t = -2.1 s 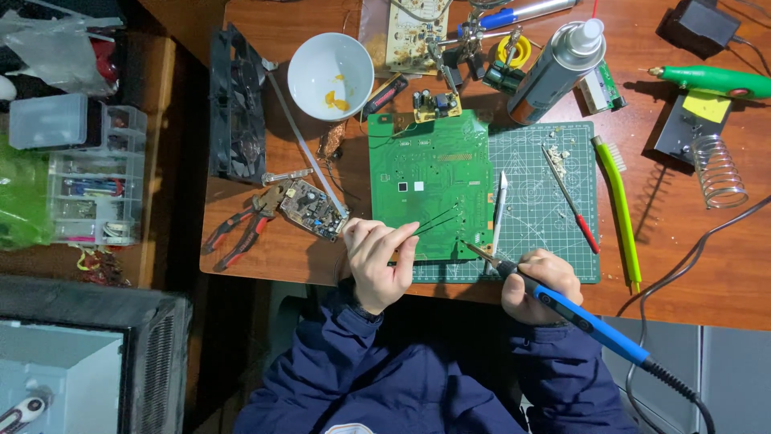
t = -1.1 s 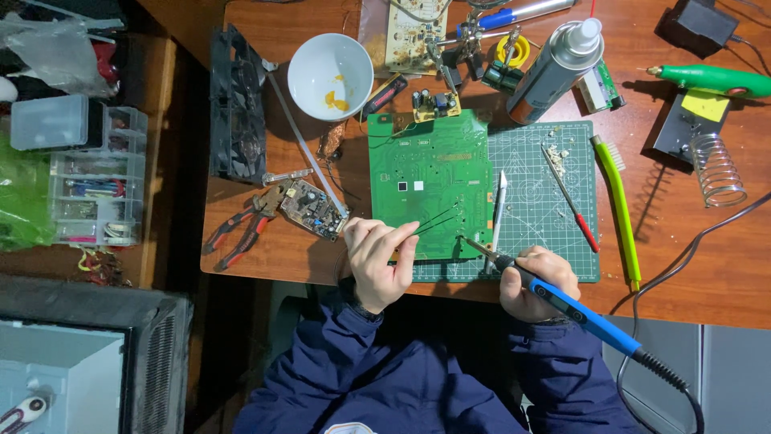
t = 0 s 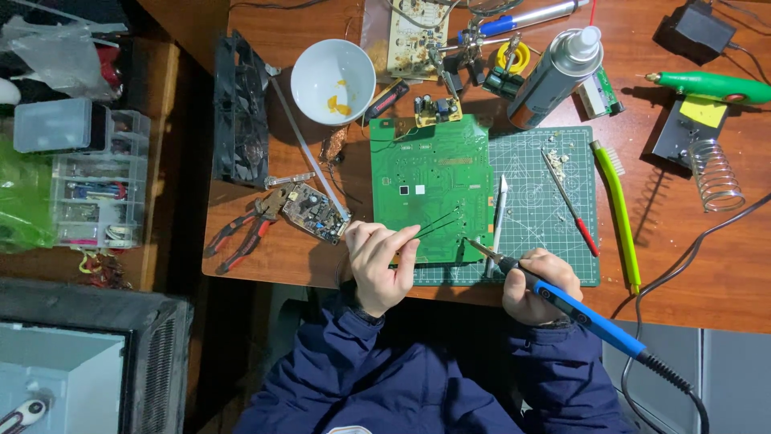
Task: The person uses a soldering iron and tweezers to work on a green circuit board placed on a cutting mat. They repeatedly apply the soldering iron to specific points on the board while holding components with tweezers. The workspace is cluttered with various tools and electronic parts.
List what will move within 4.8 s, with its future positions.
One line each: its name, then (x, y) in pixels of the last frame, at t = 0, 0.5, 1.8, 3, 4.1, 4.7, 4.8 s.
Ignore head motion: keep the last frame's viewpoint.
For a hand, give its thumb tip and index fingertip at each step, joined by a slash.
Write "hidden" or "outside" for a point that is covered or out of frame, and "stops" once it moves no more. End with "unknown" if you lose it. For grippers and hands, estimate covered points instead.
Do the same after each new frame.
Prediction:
blue soldering iron: (564, 303) (564, 303) (565, 304) (590, 293) (571, 294) stops
right hand: (515, 270)/(524, 265) (514, 275)/(522, 266) (516, 275)/(524, 267) (544, 271)/(548, 261) (518, 264)/(526, 260) stops

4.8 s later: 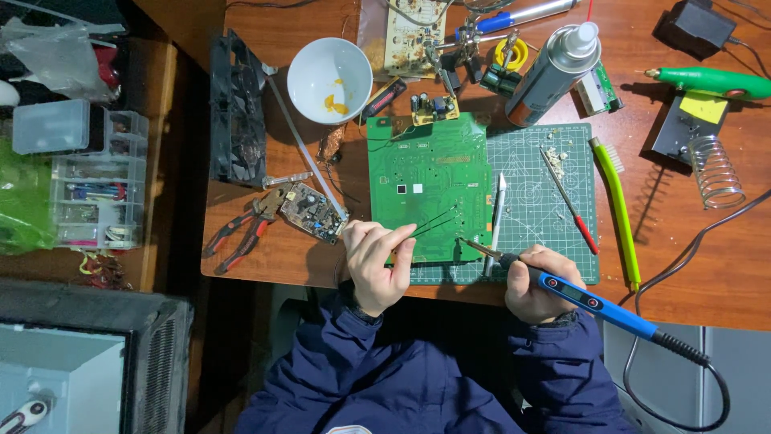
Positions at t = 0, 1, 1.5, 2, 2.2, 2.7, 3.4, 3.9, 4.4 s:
blue soldering iron: (570, 293) (570, 293) (571, 293) (569, 292) (586, 290) (589, 287) (583, 290) (577, 290) (574, 288)
right hand: (517, 263)/(526, 260) (517, 264)/(526, 258) (520, 261)/(527, 259) (518, 262)/(525, 257) (533, 267)/(542, 261) (552, 266)/(545, 262) (549, 269)/(545, 265) (541, 268)/(538, 261) (536, 265)/(536, 260)

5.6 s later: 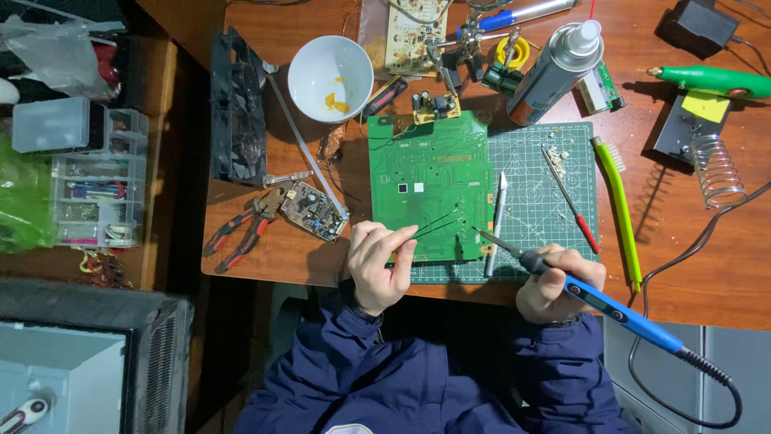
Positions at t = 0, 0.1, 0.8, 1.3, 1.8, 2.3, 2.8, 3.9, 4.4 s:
blue soldering iron: (590, 295) (594, 295) (581, 289) (572, 289) (580, 284) (578, 287) (576, 286) (580, 287) (585, 290)
right hand: (557, 274)/(551, 264) (564, 275)/(560, 263) (544, 266)/(552, 265) (533, 265)/(544, 265) (547, 262)/(555, 263) (544, 262)/(551, 264) (541, 261)/(550, 262) (546, 261)/(550, 265) (549, 265)/(555, 271)

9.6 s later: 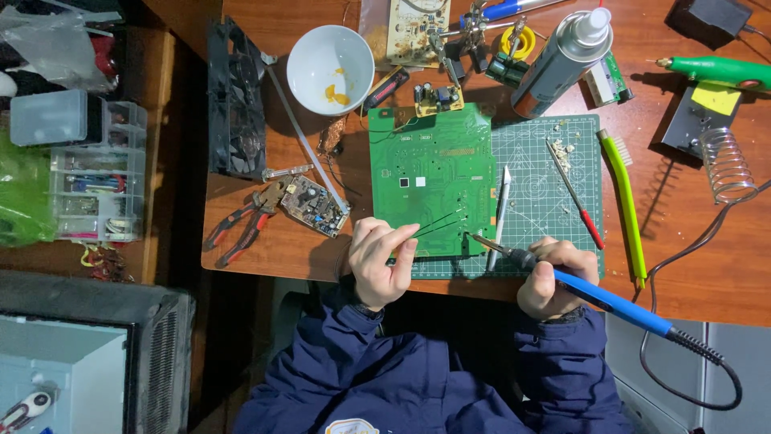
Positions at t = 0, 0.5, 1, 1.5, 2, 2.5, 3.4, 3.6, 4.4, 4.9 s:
blue soldering iron: (581, 288) (581, 289) (578, 288) (579, 290) (579, 289) (579, 291) (586, 298) (592, 295) (633, 262) (643, 287)
left hand: (411, 240)/(416, 226) (410, 240)/(416, 227) (411, 240)/(417, 227) (410, 240)/(417, 228) (410, 240)/(416, 227) (410, 240)/(416, 227) (410, 242)/(416, 228) (409, 241)/(415, 227) (414, 250)/(414, 238) (417, 251)/(416, 244)
right hand: (546, 264)/(550, 267) (548, 266)/(549, 270) (544, 265)/(547, 267) (545, 265)/(544, 272) (545, 266)/(549, 268) (546, 267)/(550, 268) (553, 273)/(551, 276) (558, 271)/(558, 271) (614, 255)/(596, 247) (635, 281)/(629, 260)

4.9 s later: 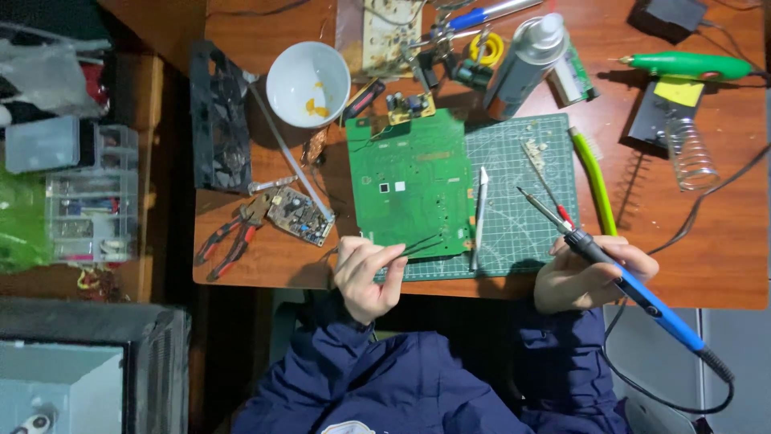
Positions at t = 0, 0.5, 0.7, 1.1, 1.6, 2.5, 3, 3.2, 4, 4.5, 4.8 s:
blue soldering iron: (622, 278) (638, 277) (643, 279) (644, 279) (640, 280) (622, 278) (607, 279) (602, 279) (594, 285) (583, 287) (576, 292)
black tweezers: (413, 247) (465, 232) (485, 216) (493, 211) (491, 212) (445, 238) (433, 248) (432, 247) (424, 248) stops
left hand: (401, 255)/(401, 248) (461, 239)/(462, 229) (479, 226)/(479, 216) (483, 217)/(488, 206) (481, 221)/(484, 211) (434, 250)/(440, 237) (419, 258)/(425, 248) (418, 259)/(424, 250) (409, 259)/(417, 248) stops
right hand: (613, 273)/(608, 253) (625, 263)/(620, 248) (633, 264)/(624, 247) (629, 265)/(622, 248) (638, 266)/(622, 244) (603, 265)/(601, 253) (581, 261)/(581, 254) (577, 262)/(576, 255) (570, 263)/(563, 265) (554, 267)/(549, 272) (545, 270)/(539, 275)

